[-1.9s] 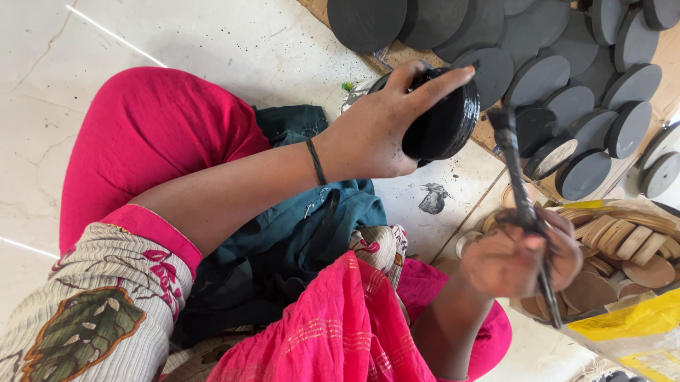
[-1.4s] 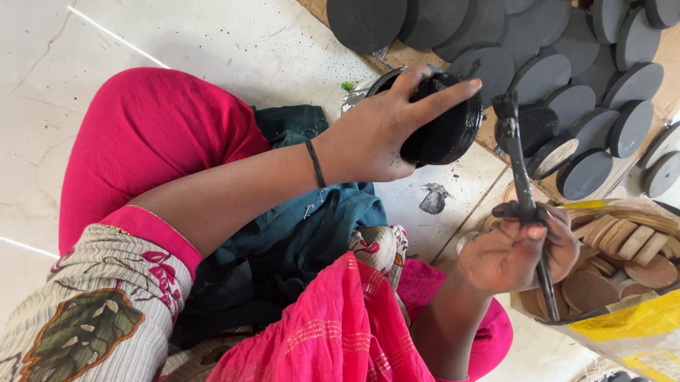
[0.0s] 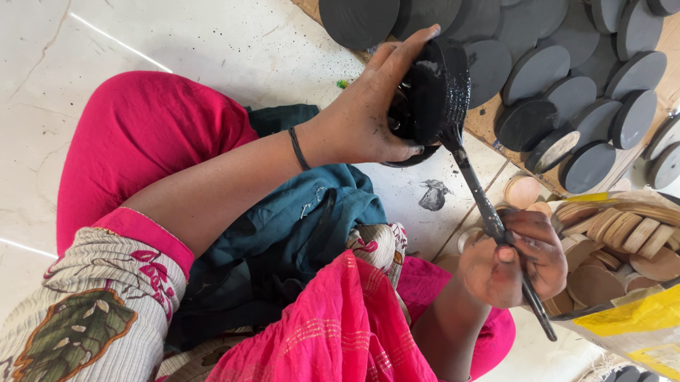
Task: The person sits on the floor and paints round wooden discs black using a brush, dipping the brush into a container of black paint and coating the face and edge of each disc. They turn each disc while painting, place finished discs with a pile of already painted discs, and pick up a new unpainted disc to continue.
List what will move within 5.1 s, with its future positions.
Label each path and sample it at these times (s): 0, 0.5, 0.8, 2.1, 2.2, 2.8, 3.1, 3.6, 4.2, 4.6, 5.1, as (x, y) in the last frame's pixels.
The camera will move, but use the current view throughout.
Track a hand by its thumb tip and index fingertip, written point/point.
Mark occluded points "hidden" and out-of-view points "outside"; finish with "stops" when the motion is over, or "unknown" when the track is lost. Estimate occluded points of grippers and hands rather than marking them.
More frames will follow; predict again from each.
black paintbrush: (494, 225) (495, 233) (512, 258) (518, 235) (512, 224) (513, 220) (512, 221) (525, 225) (557, 229) (527, 236) (512, 218)
black-painted wooden disc: (438, 92) (442, 106) (440, 103) (443, 95) (443, 95) (444, 95) (443, 93) (444, 92) (445, 130) (445, 129) (440, 116)
left hand: (425, 148)/(428, 33) (412, 165)/(446, 39) (420, 157)/(445, 38) (423, 152)/(442, 31) (428, 151)/(441, 30) (427, 151)/(437, 34) (428, 148)/(435, 34) (425, 148)/(437, 27) (400, 165)/(473, 80) (399, 162)/(477, 85) (401, 155)/(465, 77)
right hand: (512, 251)/(524, 243) (511, 257)/(523, 247) (521, 272)/(526, 269) (540, 258)/(548, 251) (532, 253)/(542, 239) (532, 245)/(539, 235) (535, 249)/(542, 236) (553, 252)/(554, 241) (600, 268)/(590, 252) (560, 259)/(561, 248) (535, 237)/(540, 224)

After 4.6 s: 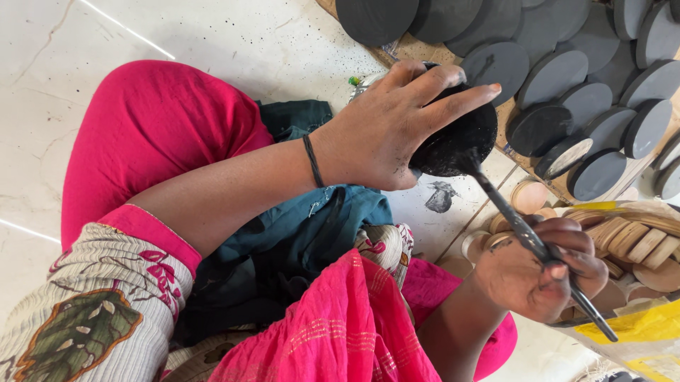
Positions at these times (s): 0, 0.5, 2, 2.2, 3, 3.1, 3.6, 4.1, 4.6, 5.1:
black paintbrush: (533, 242) (519, 223) (527, 236) (506, 228) (497, 211) (514, 219) (525, 188) (510, 189) (505, 204) (511, 221)
black-painted wooden disc: (457, 132) (453, 117) (450, 119) (449, 120) (452, 118) (451, 117) (450, 119) (448, 117) (452, 113) (450, 110)
left hand: (407, 163)/(494, 88) (409, 155)/(482, 80) (396, 163)/(477, 71) (398, 163)/(467, 74) (396, 163)/(461, 70) (397, 162)/(461, 69) (403, 166)/(456, 63) (401, 166)/(452, 63) (408, 163)/(460, 57) (410, 161)/(455, 56)
right hand: (566, 267)/(567, 256) (542, 244)/(547, 231) (545, 252)/(551, 243) (519, 241)/(520, 230) (510, 235)/(517, 219) (542, 239)/(547, 224) (544, 221)/(550, 208) (520, 220)/(530, 207) (519, 232)/(525, 218) (541, 252)/(533, 240)

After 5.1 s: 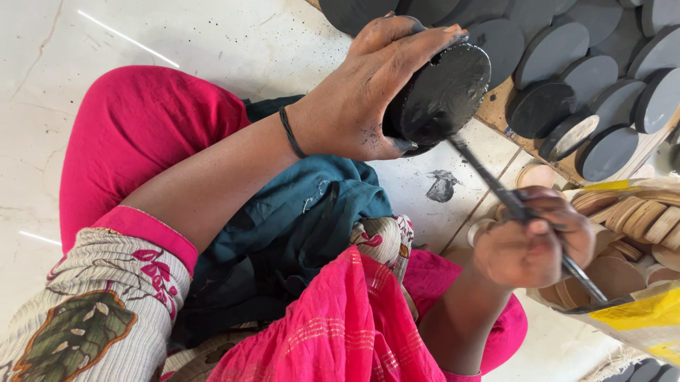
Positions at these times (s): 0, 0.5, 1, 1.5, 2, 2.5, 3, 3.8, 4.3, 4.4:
black paintbrush: (515, 207) (550, 190) (555, 203) (513, 190) (498, 192) (496, 195) (507, 208) (510, 206) (507, 203) (516, 203)
black-painted wooden disc: (443, 95) (448, 105) (445, 93) (433, 102) (430, 111) (428, 109) (437, 96) (433, 90) (423, 66) (423, 64)
left hand: (407, 151)/(442, 38) (400, 160)/(453, 50) (414, 153)/(444, 38) (403, 153)/(450, 41) (403, 155)/(473, 71) (408, 150)/(457, 56) (413, 154)/(435, 29) (418, 143)/(394, 2) (419, 89)/outside (420, 86)/outside
right hand: (548, 237)/(539, 225) (585, 229)/(587, 215) (590, 233)/(584, 224) (548, 230)/(551, 214) (529, 227)/(529, 212) (528, 223)/(531, 209) (546, 231)/(547, 223) (563, 237)/(560, 223) (537, 238)/(541, 224) (558, 238)/(562, 228)

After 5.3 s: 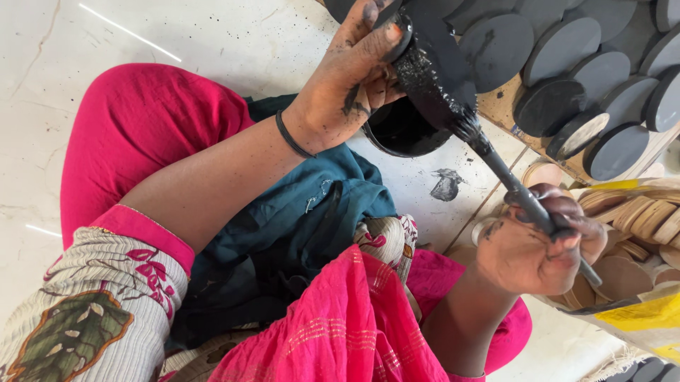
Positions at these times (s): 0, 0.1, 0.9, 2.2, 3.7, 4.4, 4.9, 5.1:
black paintbrush: (528, 199) (538, 197) (458, 214) (447, 221) (435, 147) (422, 149) (396, 151) (380, 149)
black-painted wooden disc: (433, 70) (434, 67) (426, 52) (418, 47) hidden hidden hidden hidden
left hand: (387, 38)/(396, 22) (384, 33)/(398, 18) (369, 40)/outside (362, 27)/outside unknown
right hand: (578, 246)/(572, 225) (591, 243)/(580, 224) (453, 262)/(463, 241) (475, 291)/(477, 259) (426, 131)/(432, 131) (410, 127)/(415, 130) (387, 128)/(394, 129) (372, 124)/(380, 127)

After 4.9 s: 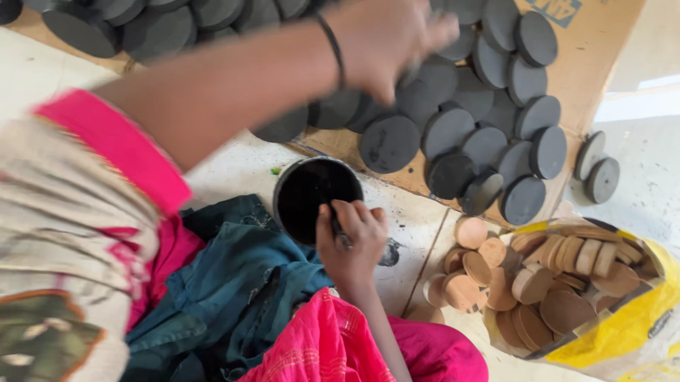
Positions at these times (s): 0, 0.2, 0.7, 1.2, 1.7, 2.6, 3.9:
black paintbrush: (337, 226) (321, 227) (288, 227) hidden hidden hidden (397, 153)
black-painted wooden disc: hidden hidden (401, 146) (418, 171) stops
bare wooden disc: (476, 267) (476, 267) (476, 267) (476, 267) (476, 267) hidden (312, 111)
right hand: (326, 207)/(331, 207) (310, 206)/(317, 208) (285, 207)/(291, 203) (272, 207)/(278, 203) (263, 201)/(269, 199) (288, 212)/(291, 210) (381, 140)/(386, 131)

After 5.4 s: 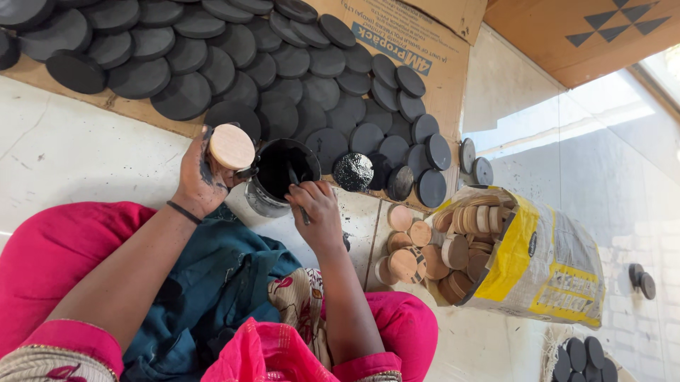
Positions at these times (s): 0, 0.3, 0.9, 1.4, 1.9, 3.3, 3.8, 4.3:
black paintbrush: (299, 194) (297, 206) (314, 212) (386, 198) (394, 212) (340, 225) (355, 232) (369, 226)
bare wooden disc: (231, 147) (229, 157) (255, 158) (274, 151) (286, 181) (297, 183) stops
left hand: (205, 110)/(245, 108) (204, 125)/(240, 122) (224, 128)/(259, 126) (245, 135)/(269, 119) (256, 149)/(291, 159) (269, 148)/(307, 169) stops
right hand: (279, 189)/(281, 176) (284, 203)/(286, 195) (307, 213)/(308, 208) (396, 194)/(397, 200) (424, 219)/(414, 216) (359, 237)/(362, 226) (370, 240)/(371, 230) (377, 237)/(376, 226)

